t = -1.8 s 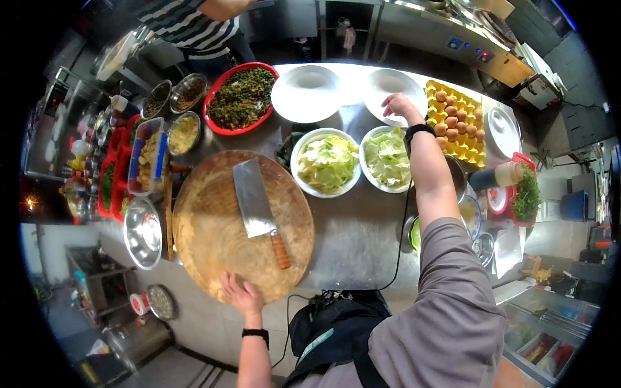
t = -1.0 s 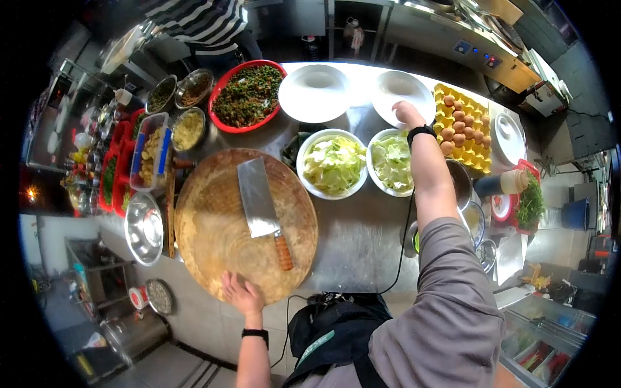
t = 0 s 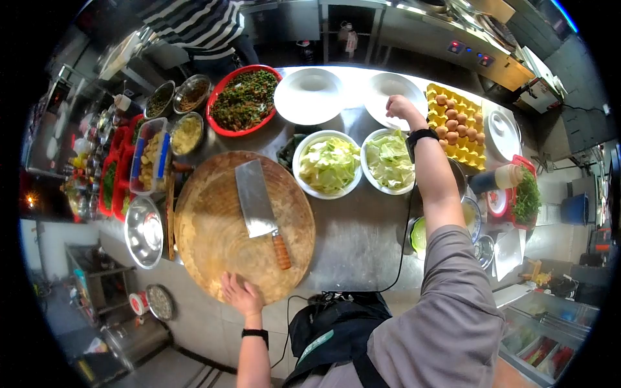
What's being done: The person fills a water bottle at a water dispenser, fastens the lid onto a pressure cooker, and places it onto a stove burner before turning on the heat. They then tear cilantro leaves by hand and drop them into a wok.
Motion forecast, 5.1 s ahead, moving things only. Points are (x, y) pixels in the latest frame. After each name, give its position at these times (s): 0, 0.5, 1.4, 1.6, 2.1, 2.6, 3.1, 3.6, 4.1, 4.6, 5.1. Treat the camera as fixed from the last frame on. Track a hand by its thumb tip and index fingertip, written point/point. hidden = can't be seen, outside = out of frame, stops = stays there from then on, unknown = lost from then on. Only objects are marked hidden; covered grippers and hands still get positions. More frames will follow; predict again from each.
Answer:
right hand: (387, 112)/(387, 111) (381, 107)/(378, 107) (357, 109)/(356, 92) (350, 107)/(340, 95) (331, 99)/(327, 99) (309, 99)/(304, 93) (304, 98)/(299, 92) (302, 94)/(297, 97) (310, 100)/(306, 99) (312, 216)/(306, 213) (353, 315)/(353, 310)

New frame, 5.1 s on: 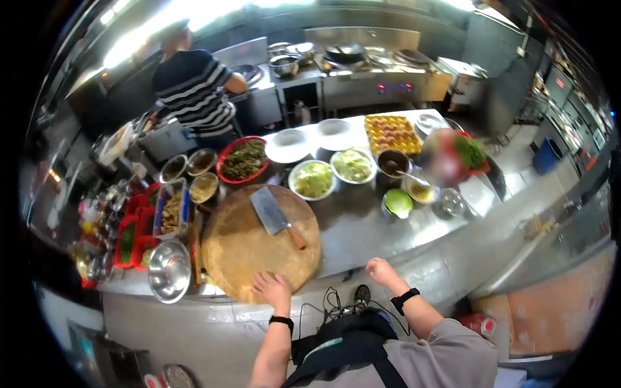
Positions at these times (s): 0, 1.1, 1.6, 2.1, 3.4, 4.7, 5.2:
left hand: (278, 277)/(263, 273) (276, 275)/(263, 270) (279, 275)/(266, 271) (280, 275)/(269, 273) outside/(485, 384) unknown
right hand: (369, 273)/(367, 269) (412, 277)/(410, 275) (411, 255)/(410, 249) (418, 291)/(415, 287) unknown

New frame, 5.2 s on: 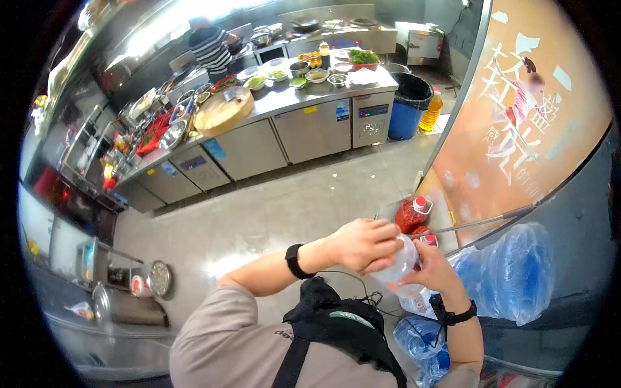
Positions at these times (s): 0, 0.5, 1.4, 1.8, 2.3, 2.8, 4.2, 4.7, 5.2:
translucent plastic water bottle: (397, 264) (363, 248) (397, 316) (420, 315) (426, 312) stops
orange bottle cap: (442, 229) (351, 232) (352, 263) (350, 267) (351, 271) (351, 269) (341, 267) stops
left hand: (393, 274)/(400, 255) (340, 247)/(362, 220) (347, 272)/(361, 261) (349, 277)/(360, 266) (351, 281)/(361, 271) (351, 279)/(360, 269) (342, 277)/(351, 267) stops
right hand: (396, 284)/(403, 257) (352, 266)/(367, 258) (406, 317)/(395, 314) (422, 313)/(415, 314) (427, 313)/(423, 309) (428, 314)/(424, 308) (431, 315)/(425, 310) stops

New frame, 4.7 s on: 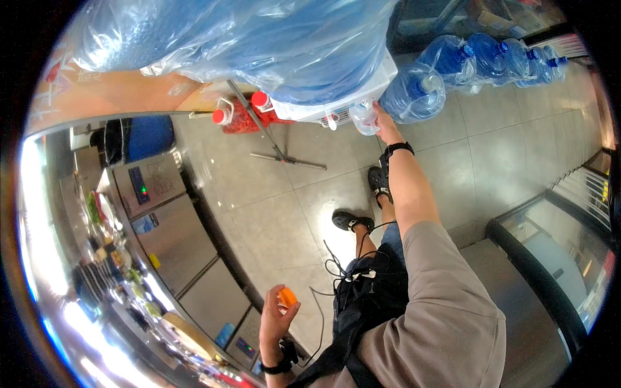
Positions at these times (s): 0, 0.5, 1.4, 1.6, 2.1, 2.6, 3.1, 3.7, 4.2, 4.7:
translucent plastic water bottle: (365, 118) (364, 117) (365, 119) (365, 118) (371, 121) (370, 140) (187, 385) hidden hidden hidden
orange bottle cap: (287, 298) (289, 296) (289, 293) (289, 292) (285, 296) (281, 298) (240, 335) (215, 358) hidden hidden
left hand: (299, 305)/(284, 288) (300, 303)/(286, 286) (301, 300)/(287, 282) (300, 300)/(286, 283) (297, 304)/(281, 286) (294, 307)/(279, 290) (253, 341)/(234, 324) (224, 363)/(207, 350) (225, 352)/(214, 341) (236, 348)/(220, 333)
right hand: (375, 101)/(369, 106) (370, 100)/(371, 108) (372, 105)/(371, 110) (373, 105)/(373, 110) (377, 105)/(375, 112) (377, 132)/(376, 135) outside/(188, 374) unknown

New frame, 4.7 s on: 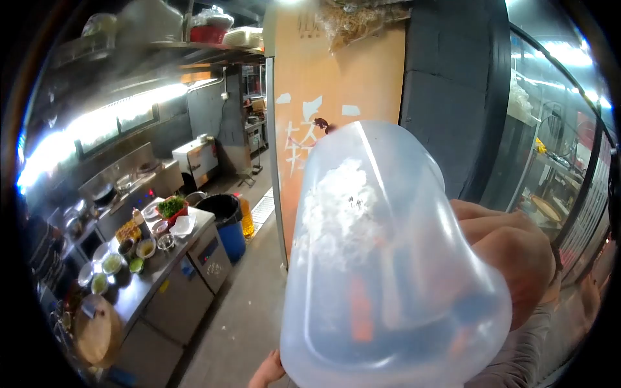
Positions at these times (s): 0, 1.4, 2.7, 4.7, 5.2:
translucent plastic water bottle: (388, 262) outside hidden (489, 244) (366, 317)
left hand: (292, 364)/(288, 349) (301, 379)/(294, 366) (296, 380)/(289, 370) (314, 362)/(303, 352) (364, 328)/(353, 309)

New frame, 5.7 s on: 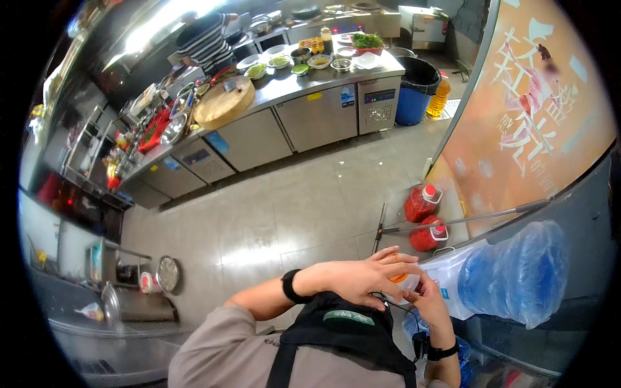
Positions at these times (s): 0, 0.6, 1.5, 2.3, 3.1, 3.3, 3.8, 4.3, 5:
translucent plastic water bottle: (409, 282) (464, 304) (553, 269) hidden hidden hidden hidden hidden hidden
orange bottle cap: (398, 276) (463, 296) (579, 258) hidden hidden hidden hidden hidden hidden
left hand: (388, 301)/(407, 285) (414, 312)/(434, 313) (231, 225)/(234, 216) (223, 144)/(224, 138) (214, 100)/(210, 95) stops
right hand: (400, 292)/(406, 279) (461, 325)/(466, 302) (546, 286)/(546, 287) (280, 40)/(278, 31) (204, 25)/(200, 18) (202, 24)/(197, 17) (196, 23)/(190, 16) (178, 41)/(174, 41) (235, 79)/(233, 76)

